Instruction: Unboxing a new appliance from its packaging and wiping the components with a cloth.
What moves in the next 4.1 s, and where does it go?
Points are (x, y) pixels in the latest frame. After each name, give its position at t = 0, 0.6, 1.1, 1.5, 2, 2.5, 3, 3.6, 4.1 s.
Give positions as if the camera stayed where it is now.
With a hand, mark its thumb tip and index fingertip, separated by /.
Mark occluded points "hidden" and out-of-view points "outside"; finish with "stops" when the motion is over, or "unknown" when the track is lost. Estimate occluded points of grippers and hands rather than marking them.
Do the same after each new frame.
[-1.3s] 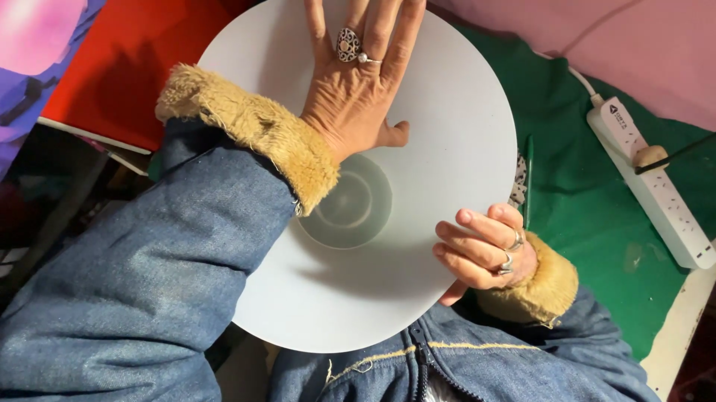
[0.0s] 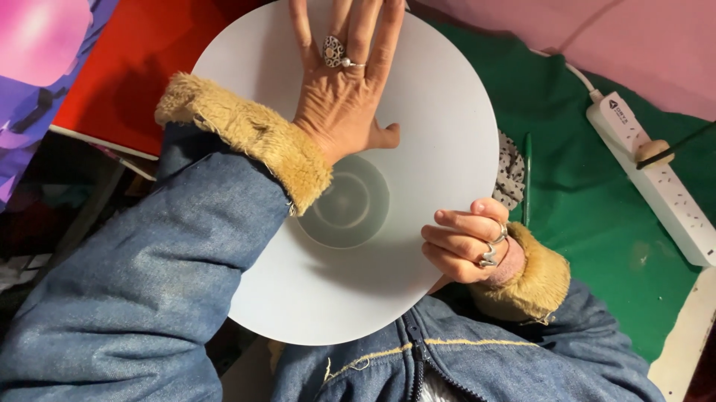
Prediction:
left hand: (391, 123)/(386, 10) (391, 117)/(387, 9) (391, 117)/(387, 6) (390, 118)/(389, 8) (386, 109)/(386, 11) (384, 105)/(390, 12) (376, 91)/(391, 13) (355, 75)/(392, 15) (371, 123)/(381, 23)

